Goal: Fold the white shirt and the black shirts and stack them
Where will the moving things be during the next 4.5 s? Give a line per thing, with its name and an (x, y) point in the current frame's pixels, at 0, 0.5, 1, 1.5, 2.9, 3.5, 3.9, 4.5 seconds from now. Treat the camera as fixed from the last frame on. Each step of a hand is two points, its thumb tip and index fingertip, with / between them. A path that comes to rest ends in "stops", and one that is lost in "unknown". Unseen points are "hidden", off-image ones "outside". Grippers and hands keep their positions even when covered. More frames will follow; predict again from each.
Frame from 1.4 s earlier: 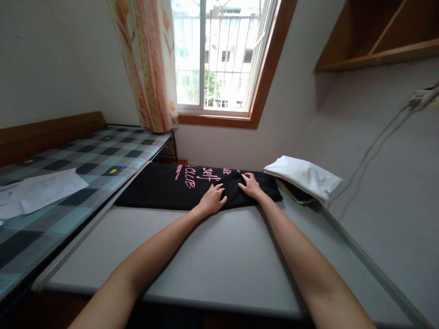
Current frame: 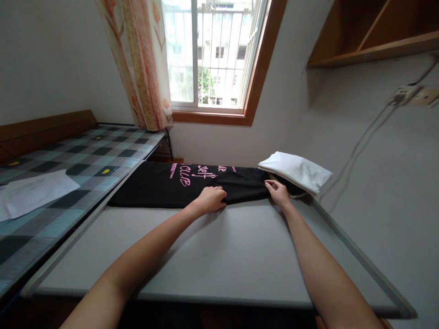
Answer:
left hand: (224, 204)/(225, 201) (220, 204)/(223, 200) (222, 204)/(222, 201) (219, 207)/(220, 202) (227, 198)/(231, 195) (229, 202)/(229, 189) unknown
right hand: (265, 182)/(263, 182) (264, 182)/(263, 184) (265, 184)/(265, 186) (266, 186)/(266, 188) (250, 189)/(255, 199) (242, 192)/(244, 184) stops

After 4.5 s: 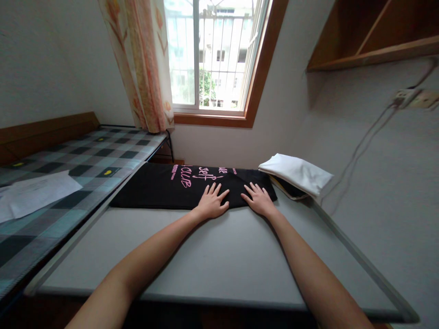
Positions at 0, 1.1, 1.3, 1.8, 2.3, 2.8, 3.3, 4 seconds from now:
left hand: (229, 203)/(229, 190) (231, 204)/(229, 192) (231, 204)/(229, 192) (234, 210)/(238, 208) (233, 207)/(237, 205) (231, 206)/(232, 204) (206, 204)/(220, 197) (115, 201)/(124, 201)
right hand: (241, 194)/(244, 186) (242, 193)/(245, 185) (249, 191)/(254, 185) (238, 196)/(240, 187) (248, 194)/(252, 185) (236, 203)/(233, 198) (249, 204)/(238, 198) (271, 199)/(263, 199)

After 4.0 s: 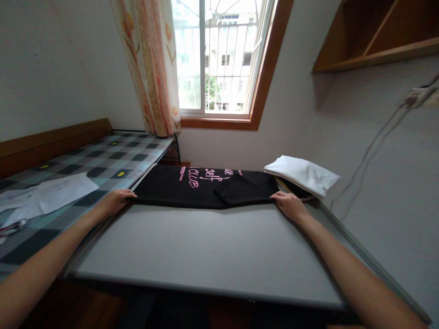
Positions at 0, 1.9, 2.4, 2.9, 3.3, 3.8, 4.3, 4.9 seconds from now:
right hand: (276, 200)/(269, 200) (274, 204)/(271, 203) (275, 205)/(272, 203) (278, 204)/(278, 209) (278, 202)/(279, 204) (277, 203)/(277, 204) (277, 201)/(278, 202) (274, 201)/(273, 200)

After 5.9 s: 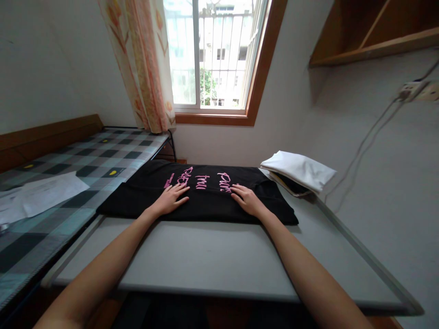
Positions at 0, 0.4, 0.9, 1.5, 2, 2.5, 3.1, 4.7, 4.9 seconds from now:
left hand: (188, 199)/(191, 188) (164, 187)/(163, 188) (149, 188)/(154, 189) (150, 187)/(154, 187) (168, 187)/(165, 179) (181, 191)/(182, 183) (185, 197)/(186, 187) (183, 194)/(184, 185) (162, 184)/(162, 178)
right hand: (232, 194)/(228, 189) (259, 188)/(262, 196) (262, 186)/(265, 193) (261, 188)/(264, 195) (232, 197)/(232, 189) (233, 197)/(232, 190) (233, 198)/(233, 190) (262, 187)/(266, 192) (251, 189)/(254, 194)

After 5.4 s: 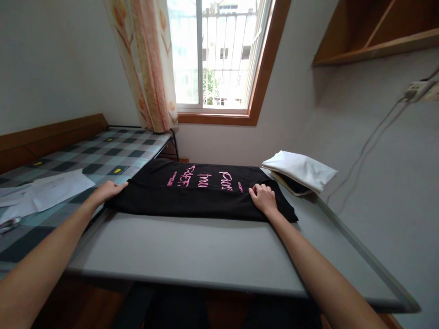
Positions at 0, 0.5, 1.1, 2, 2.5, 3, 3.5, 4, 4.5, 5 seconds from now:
black T-shirt with pink lettering: (201, 192) (201, 191) (199, 193) (196, 203) (199, 204) stops
right hand: (250, 189)/(253, 193) (249, 189)/(252, 187) (248, 190)/(250, 185) (244, 194)/(249, 191) (243, 184)/(246, 178) (249, 186)/(253, 180) (250, 186)/(253, 180) unknown

